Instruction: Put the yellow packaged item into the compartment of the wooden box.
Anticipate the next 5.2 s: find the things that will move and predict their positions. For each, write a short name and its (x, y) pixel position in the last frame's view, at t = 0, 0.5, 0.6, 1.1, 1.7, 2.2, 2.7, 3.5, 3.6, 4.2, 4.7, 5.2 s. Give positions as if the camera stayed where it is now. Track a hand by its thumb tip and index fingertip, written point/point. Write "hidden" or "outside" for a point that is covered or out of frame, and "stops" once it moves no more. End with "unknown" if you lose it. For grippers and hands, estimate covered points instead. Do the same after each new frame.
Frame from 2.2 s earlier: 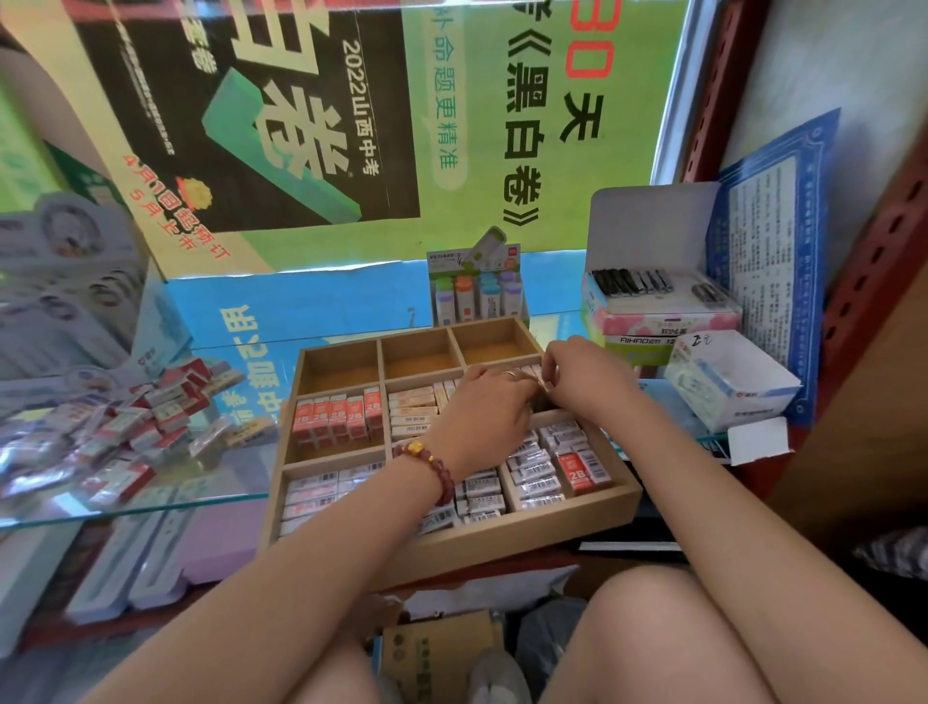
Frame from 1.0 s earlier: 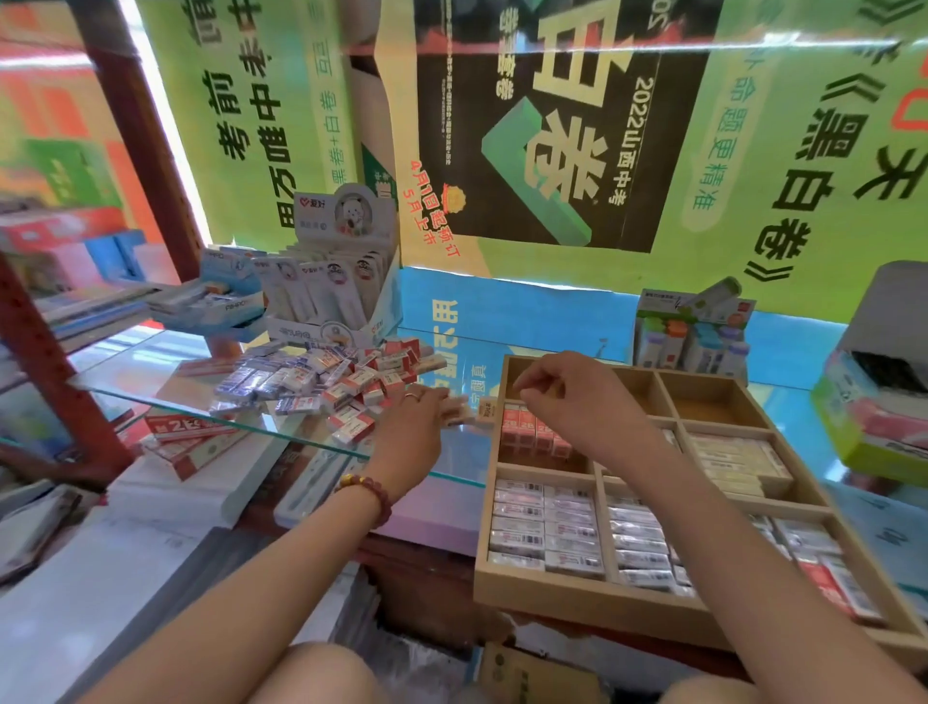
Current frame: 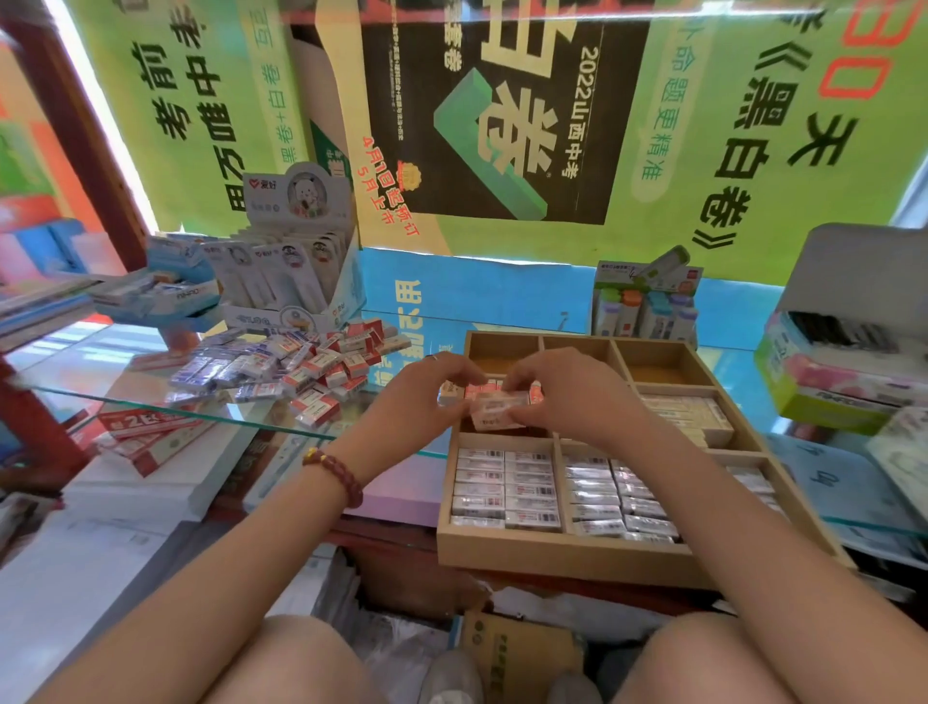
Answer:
yellow packaged eraser: (497, 408) (489, 432) stops
yellow packaged eraser: hidden hidden hidden hidden hidden (460, 356) (490, 403) (488, 419) stops
yellow packaged eraser: (394, 344) (394, 344) (394, 344) (394, 344) (394, 344) (394, 344) (394, 344) (394, 344) (394, 344) hidden hidden (456, 344)
left hand: (475, 399)/(485, 375) (482, 411)/(497, 416) (482, 411)/(499, 416) (471, 388)/(478, 398) (454, 392)/(447, 374) (487, 373)/(470, 329) (439, 400)/(476, 390) (442, 402)/(465, 403) (420, 383)/(439, 376) (403, 341)/(396, 343) (405, 374)/(427, 358) (464, 352)/(457, 330)
right hand: (501, 409)/(497, 383) (497, 422)/(491, 425) (515, 404)/(504, 410) (508, 424)/(507, 425) (517, 387)/(520, 391) (477, 364)/(471, 356) (499, 397)/(499, 390) (529, 361)/(505, 369) (529, 363)/(506, 370) (489, 377)/(476, 384) (503, 372)/(490, 379) (504, 355)/(499, 346)

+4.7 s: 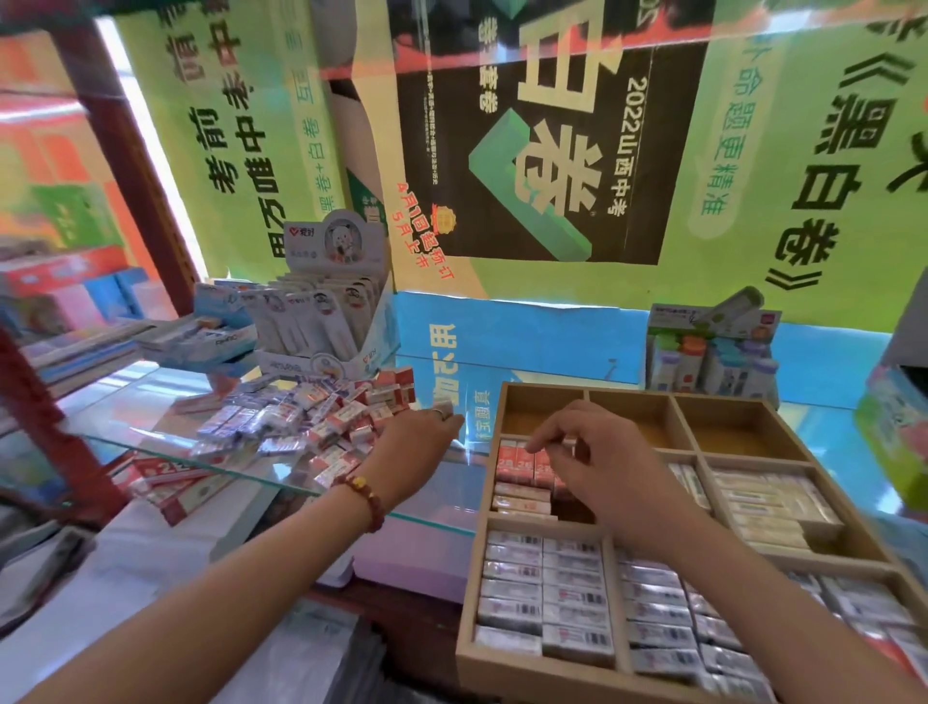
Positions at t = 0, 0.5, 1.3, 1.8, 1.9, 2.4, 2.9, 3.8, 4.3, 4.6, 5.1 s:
yellow packaged eraser: hidden (486, 410) (593, 445) (620, 428) (665, 426) (709, 491) (731, 449) (709, 480) (683, 523) (662, 523) (660, 524)
left hand: (433, 430)/(459, 413) (495, 416)/(487, 393) (530, 481)/(559, 480) (532, 493)/(560, 483) (531, 492)/(561, 480) (667, 527)/(682, 528) (629, 493)/(634, 527) (638, 509)/(641, 512) (635, 510)/(639, 514) (630, 497)/(634, 499) (632, 499)/(637, 522)
right hand: (540, 442)/(524, 453) (541, 425)/(535, 413) (581, 436)/(606, 439) (604, 411)/(634, 423) (646, 401)/(683, 431) (690, 473)/(729, 499) (721, 425)/(743, 444) (711, 466)/(721, 464) (671, 502)/(678, 503) (674, 512)/(658, 514) (665, 495)/(658, 511)

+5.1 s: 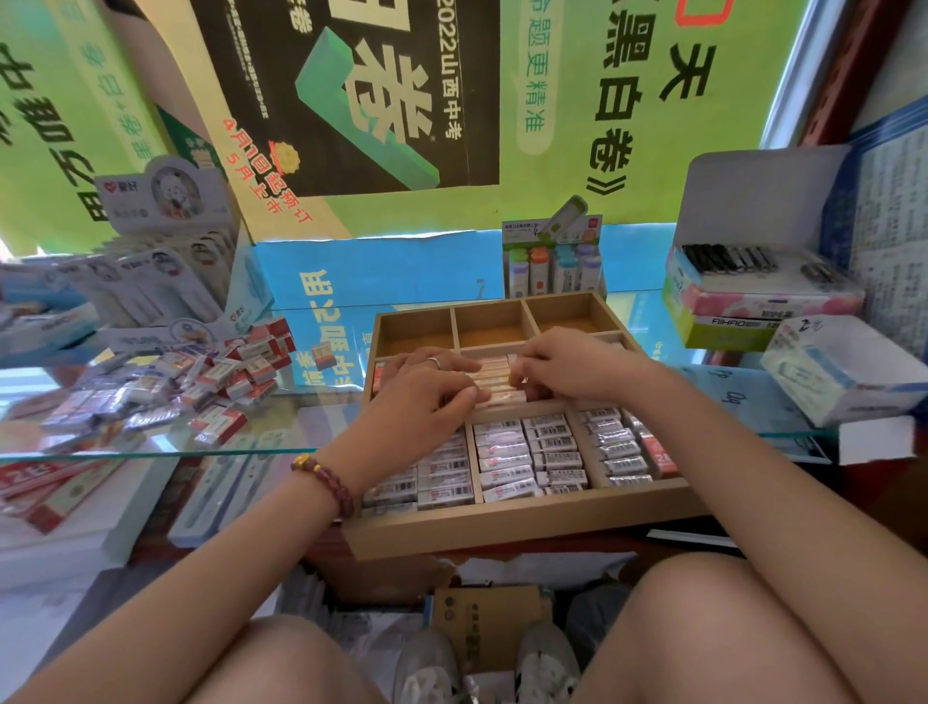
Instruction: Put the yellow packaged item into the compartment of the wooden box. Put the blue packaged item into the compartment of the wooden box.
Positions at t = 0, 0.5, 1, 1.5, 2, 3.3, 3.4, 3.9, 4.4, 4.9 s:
bunch of red and white erasers: hidden hidden hidden hidden (215, 421) (207, 419) (208, 419) (210, 383) (276, 374) (305, 360)
left hand: (480, 382)/(490, 401) (471, 381)/(491, 387) (472, 382)/(482, 400) (459, 375)/(477, 394) (408, 344)/(424, 338) (235, 426)/(193, 407) (234, 422)/(198, 409) (264, 395)/(227, 356) (275, 358)/(286, 340) (305, 364)/(311, 340)
right hand: (508, 374)/(506, 389) (496, 386)/(507, 390) (538, 373)/(532, 369) (524, 386)/(524, 388) (510, 324)/(494, 347) (323, 400)/(326, 414) (301, 400)/(304, 416) (231, 371)/(259, 367) (295, 366)/(286, 377) (336, 349)/(327, 338)

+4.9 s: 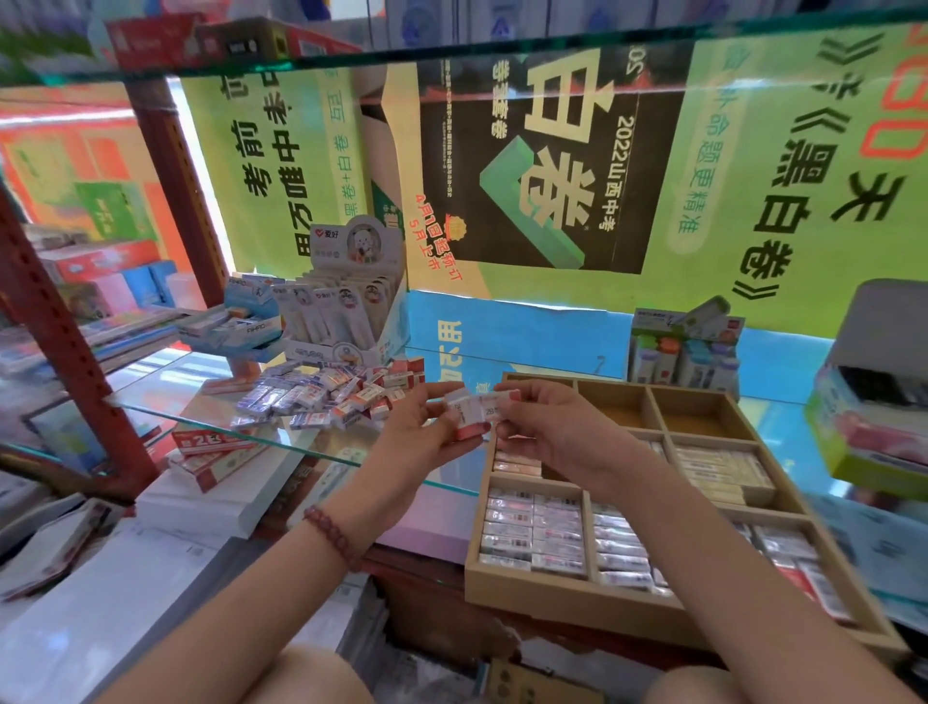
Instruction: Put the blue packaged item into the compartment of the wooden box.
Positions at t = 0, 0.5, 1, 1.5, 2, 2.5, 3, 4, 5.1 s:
bunch of red and white erasers: (476, 412) (478, 397) (537, 383) (532, 392) (524, 403) (518, 402) stops
red and white eraser: (449, 398) (449, 398) (449, 398) (449, 398) (449, 398) (449, 398) (473, 403) (525, 413) (520, 409)
left hand: (457, 410)/(467, 391) (482, 389)/(468, 382) (503, 389)/(496, 375) (500, 417)/(520, 414) (494, 432)/(511, 429) (495, 426)/(512, 425) (447, 417)/(458, 380) (509, 425)/(505, 409) (395, 415)/(378, 385)
right hand: (489, 404)/(485, 394) (480, 393)/(493, 402) (537, 388)/(543, 376) (541, 394)/(552, 363) (547, 406)/(540, 377) (530, 402)/(538, 393) (536, 369)/(541, 373) (520, 408)/(524, 399) (516, 378)/(515, 378)

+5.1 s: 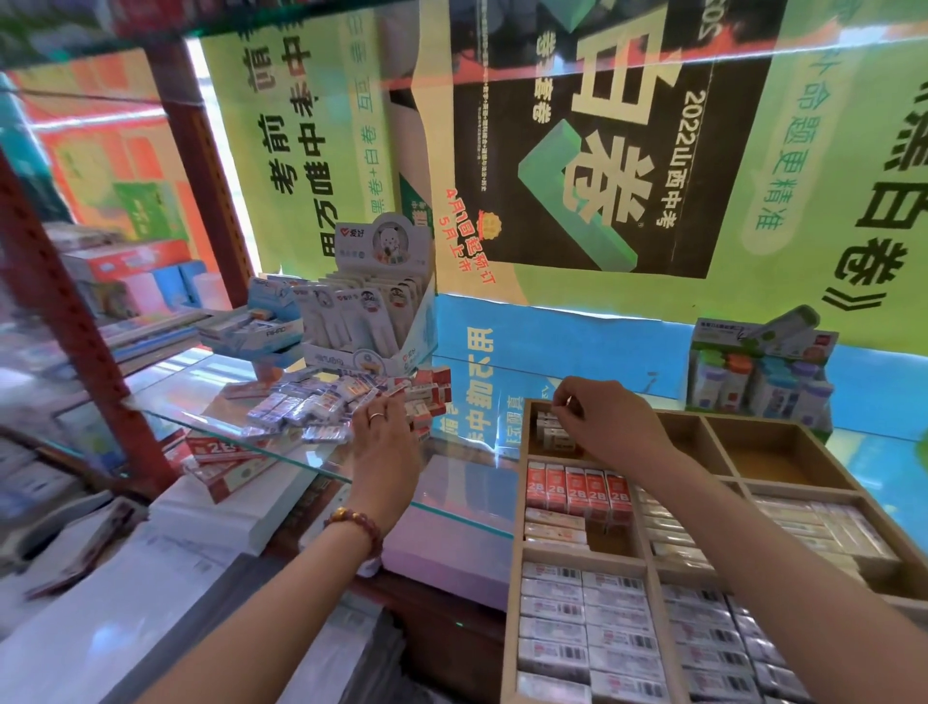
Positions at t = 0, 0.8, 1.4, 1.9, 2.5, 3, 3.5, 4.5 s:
red and white eraser: hidden (553, 383) (575, 445) (555, 438) stops
bunch of red and white erasers: hidden hidden hidden hidden hidden (443, 444) (477, 450) (526, 400)
left hand: (416, 432)/(398, 398) (545, 410)/(527, 365) (553, 448)/(529, 409) (551, 448)/(529, 413) (436, 435)/(412, 390) (456, 448)/(444, 434) (494, 458)/(481, 444) (503, 369)/(539, 388)
right hand: (556, 397)/(554, 397) (530, 396)/(549, 395) (570, 433)/(585, 403) (549, 425)/(572, 411) (532, 402)/(522, 390) (481, 431)/(479, 427) (494, 420)/(491, 401) (529, 386)/(526, 389)

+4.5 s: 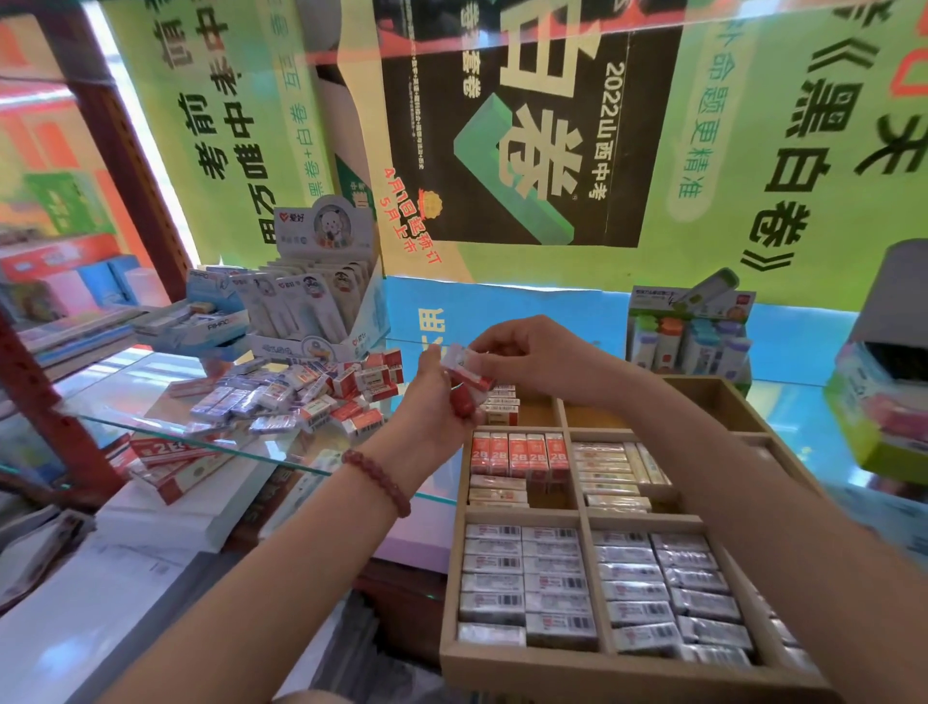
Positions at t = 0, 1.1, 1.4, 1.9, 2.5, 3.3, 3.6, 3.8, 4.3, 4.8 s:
bunch of red and white erasers: (465, 372) (469, 360) (480, 368) (489, 374) (497, 416) stops
red and white eraser: (362, 422) (362, 422) (362, 422) (362, 422) (362, 422) (362, 422) (362, 422) (362, 422) (374, 423) (460, 385)
left hand: (443, 344)/(478, 360) (460, 364)/(445, 340) (486, 378)/(475, 361) (487, 383)/(459, 332) (459, 401)/(456, 362) (440, 397)/(445, 372) (447, 412)/(462, 407) (426, 414)/(439, 406) (381, 433)/(374, 419) (456, 380)/(457, 381)
right hand: (464, 358)/(464, 361) (484, 370)/(488, 377) (486, 369)/(479, 382) (485, 384)/(493, 390) (505, 411)/(499, 398) (503, 413)/(512, 405) (504, 419)/(522, 411) (500, 418)/(516, 414) (501, 372)/(515, 379) (469, 383)/(462, 358)

